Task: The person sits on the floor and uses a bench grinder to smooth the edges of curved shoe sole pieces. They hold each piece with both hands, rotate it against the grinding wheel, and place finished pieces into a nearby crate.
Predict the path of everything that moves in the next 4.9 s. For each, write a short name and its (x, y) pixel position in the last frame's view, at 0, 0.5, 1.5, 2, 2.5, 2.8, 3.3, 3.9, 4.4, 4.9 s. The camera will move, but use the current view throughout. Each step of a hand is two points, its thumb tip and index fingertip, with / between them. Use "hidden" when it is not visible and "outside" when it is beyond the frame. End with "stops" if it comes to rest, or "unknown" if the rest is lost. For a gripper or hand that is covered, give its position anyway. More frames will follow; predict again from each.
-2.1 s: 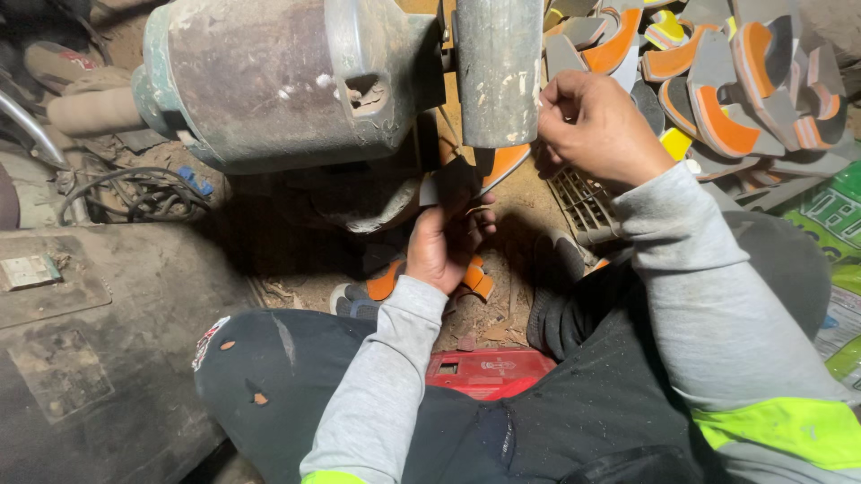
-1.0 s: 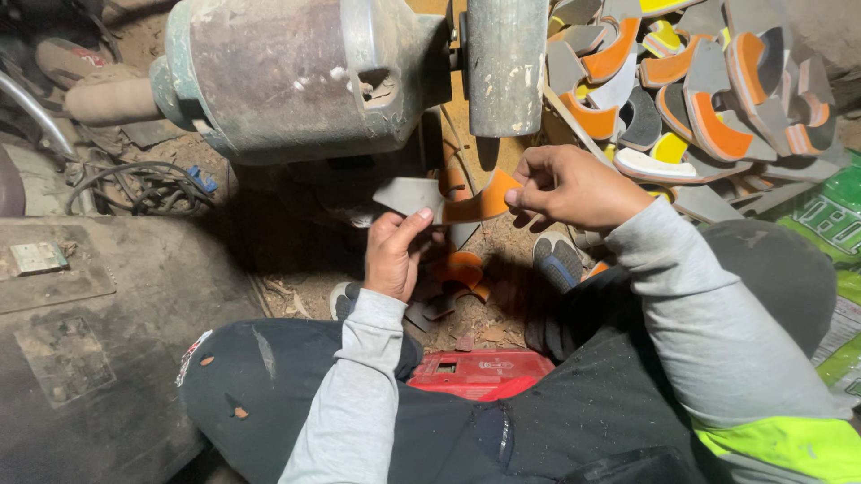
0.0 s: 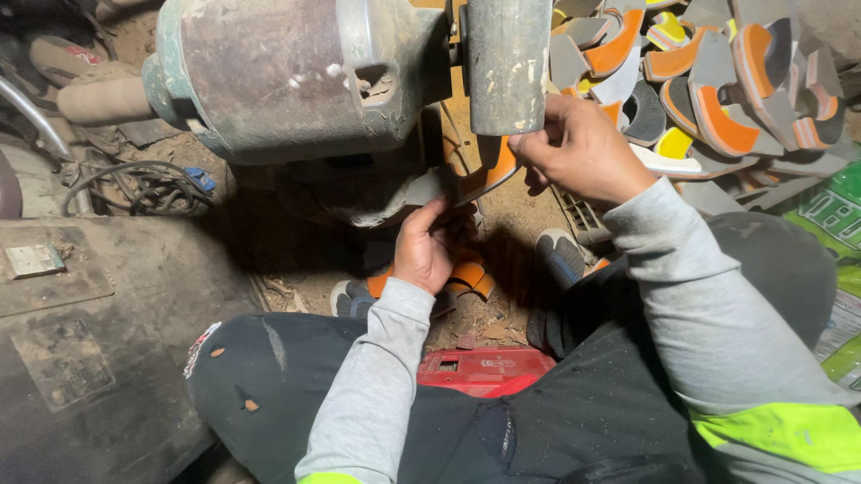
curved orange and grey sole piece: (465, 187) (456, 204) (468, 184) (445, 208) (460, 196) (486, 165) (457, 183) (451, 205) (468, 180) (458, 195)
left hand: (438, 200)/(455, 193) (423, 208)/(430, 202) (438, 197)/(453, 192) (419, 217)/(424, 203) (439, 208)/(441, 193) (453, 182)/(468, 171) (424, 190)/(428, 198) (427, 226)/(430, 206) (435, 189)/(449, 184) (424, 198)/(435, 195)
right hand: (513, 140)/(516, 145) (503, 187)/(521, 185) (517, 138)/(519, 129) (507, 206)/(512, 193) (526, 172)/(527, 165) (541, 117)/(551, 117) (512, 150)/(525, 149) (511, 196)/(506, 185) (527, 136)/(534, 141) (510, 163)/(508, 153)

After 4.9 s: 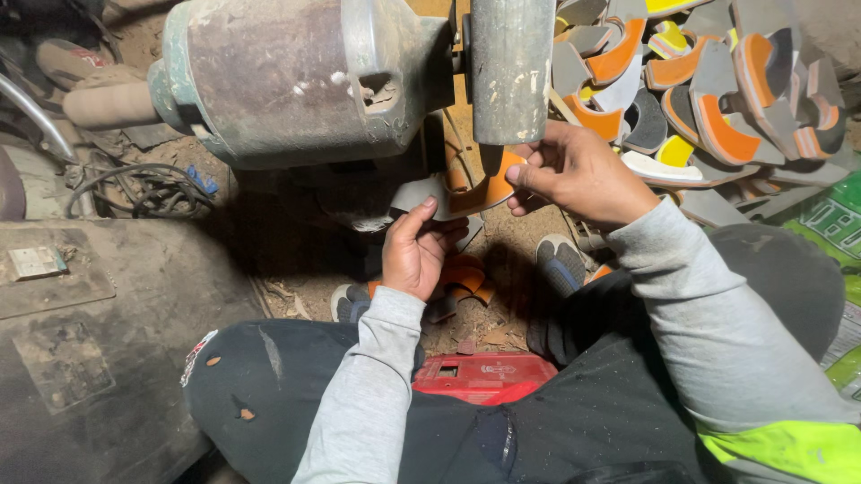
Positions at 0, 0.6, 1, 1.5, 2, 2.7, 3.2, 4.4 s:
curved orange and grey sole piece: (460, 200) (464, 211) (469, 207) (463, 188) (448, 212) (459, 203) (454, 222) (480, 184)
left hand: (425, 203)/(437, 201) (454, 238)/(449, 219) (448, 230)/(446, 211) (444, 197)/(444, 186) (426, 214)/(425, 196) (431, 207)/(437, 196) (426, 222)/(434, 208) (450, 197)/(469, 185)
right hand: (512, 170)/(510, 160) (531, 201)/(529, 180) (536, 194)/(538, 177) (523, 149)/(522, 137) (510, 184)/(511, 175) (514, 157)/(525, 169) (520, 200)/(520, 194) (536, 119)/(533, 132)

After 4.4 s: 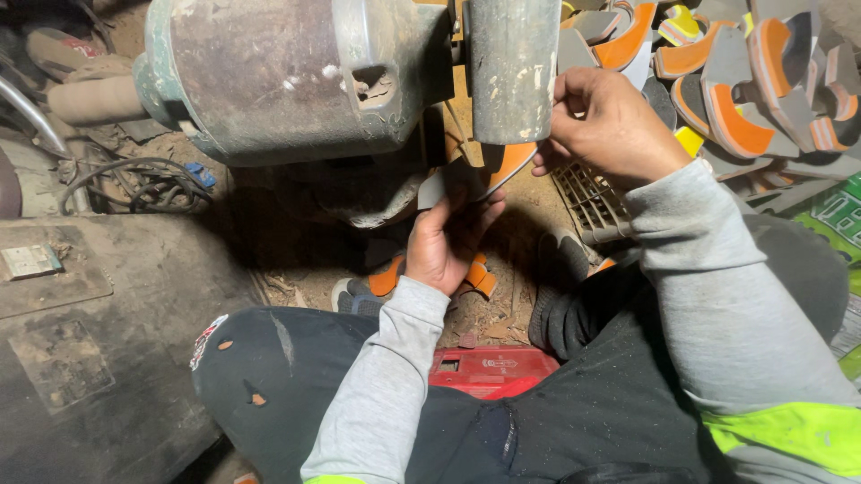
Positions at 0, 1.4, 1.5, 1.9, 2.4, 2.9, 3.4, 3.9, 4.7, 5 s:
curved orange and grey sole piece: (482, 177) (437, 218) (441, 224) (467, 211) (499, 215) (500, 179) (495, 176) (486, 182) (468, 195) (467, 196)
left hand: (451, 191)/(470, 178) (414, 213)/(420, 201) (422, 228)/(419, 206) (439, 241)/(432, 219) (478, 254)/(468, 230) (491, 211)/(494, 197) (489, 203)/(495, 190) (479, 208)/(483, 208) (450, 216)/(455, 221) (443, 220)/(452, 224)
right hand: (539, 110)/(536, 124) (510, 240)/(516, 227) (513, 240)/(514, 229) (545, 224)/(558, 194) (569, 199)/(585, 179) (534, 135)/(530, 97) (527, 134)/(529, 90) (518, 142)/(523, 109) (502, 172)/(508, 142) (499, 179)/(504, 148)

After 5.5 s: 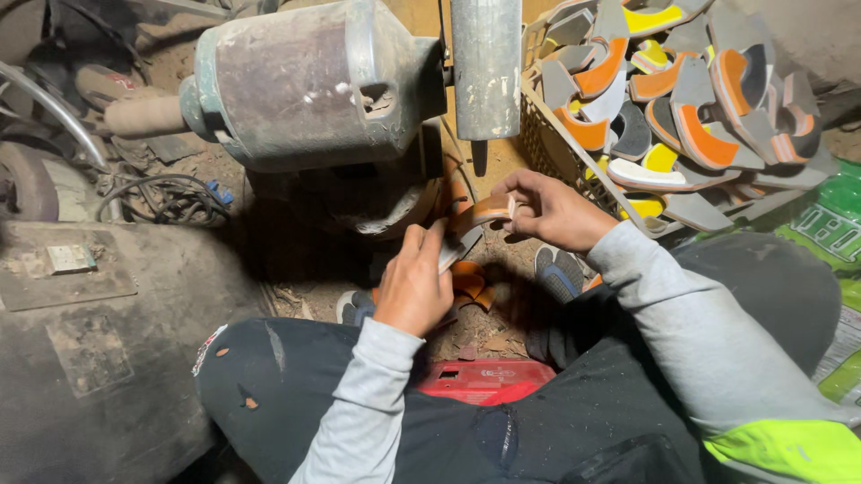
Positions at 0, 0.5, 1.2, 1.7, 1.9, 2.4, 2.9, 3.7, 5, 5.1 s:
curved orange and grey sole piece: (467, 222) (492, 240) (518, 244) (550, 186) (547, 177) (550, 182) (725, 106) (661, 103) stops
curved orange and grey sole piece: hidden hidden hidden hidden hidden hidden hidden (453, 286) (528, 183) (530, 184)
left hand: (441, 265)/(441, 221) (460, 285)/(456, 228) (497, 273)/(494, 248) (567, 281)/(563, 263) (559, 275)/(540, 273) (516, 269)/(497, 246) (479, 272)/(466, 259) (469, 271)/(462, 255) (568, 227)/(577, 234) (564, 223)/(573, 233)
right hand: (512, 222)/(493, 194) (534, 230)/(515, 191) (526, 244)/(520, 215) (504, 160)/(503, 156) (495, 146)/(495, 144) (491, 156)/(494, 147) (729, 80)/(749, 64) (576, 121)/(583, 108) (492, 134)/(494, 150) (490, 127)/(494, 143)

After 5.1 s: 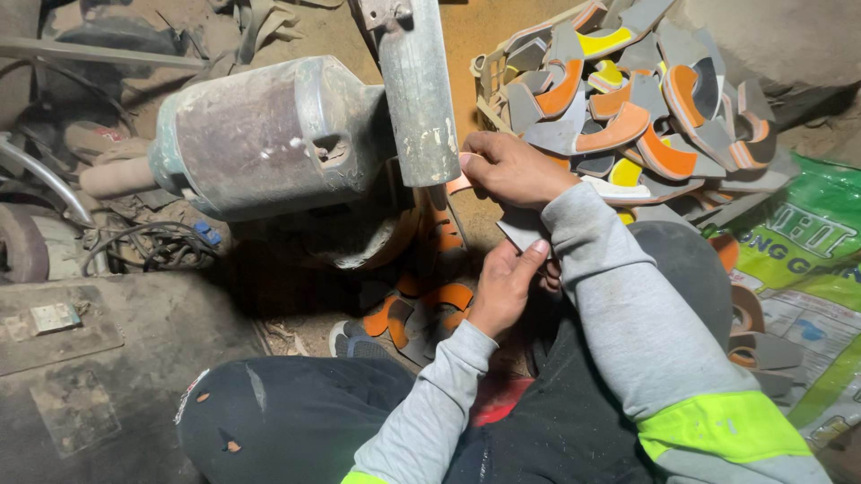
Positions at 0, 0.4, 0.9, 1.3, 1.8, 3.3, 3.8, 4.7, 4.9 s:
curved orange and grey sole piece: (503, 208) (505, 208) (508, 208) (504, 210) (500, 207) (480, 212) (472, 211) (463, 204) (463, 203)
left hand: (541, 244)/(550, 252) (530, 237)/(540, 247) (549, 259)/(551, 264) (534, 248)/(544, 256) (542, 243)/(525, 227) (525, 245)/(529, 227) (496, 242)/(504, 220) (470, 227)/(483, 230) (467, 221)/(481, 226)
right hand: (458, 158)/(464, 171) (457, 146)/(459, 156) (476, 167)/(478, 164) (457, 152)/(462, 157) (481, 196)/(481, 176) (467, 183)/(467, 161) (462, 181)/(462, 152) (460, 163)/(467, 142) (460, 159)/(473, 141)

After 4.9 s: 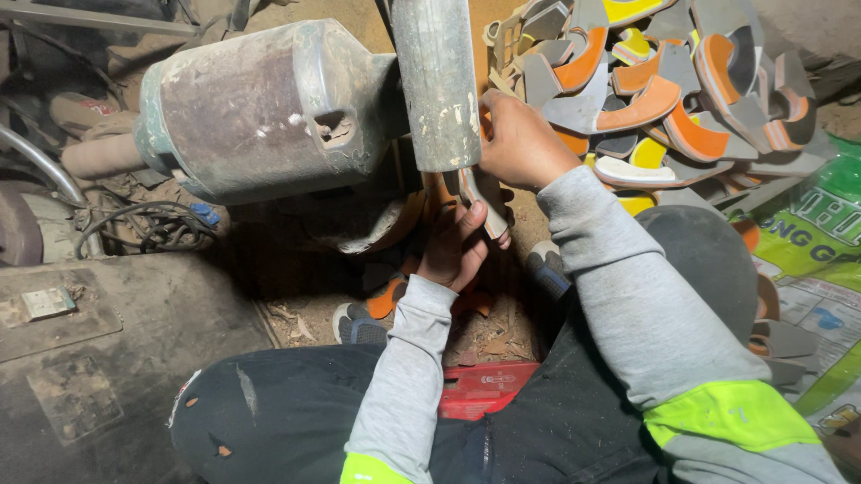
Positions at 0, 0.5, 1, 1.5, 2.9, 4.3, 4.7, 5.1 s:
curved orange and grey sole piece: (472, 183) (471, 182) (478, 194) (526, 209) (494, 167) (470, 172) stops
left hand: (476, 203)/(491, 208) (472, 201)/(486, 196) (507, 231)/(515, 212) (572, 233)/(539, 213) (551, 182)/(574, 172) (484, 217)/(501, 200) (480, 209)/(474, 212) (478, 203)/(481, 195)
right hand: (470, 136)/(483, 116) (457, 136)/(479, 113) (468, 164)/(465, 127) (550, 211)/(497, 186) (505, 180)/(492, 144) (465, 138)/(488, 133) (465, 125)/(487, 118) (462, 122)/(488, 114)

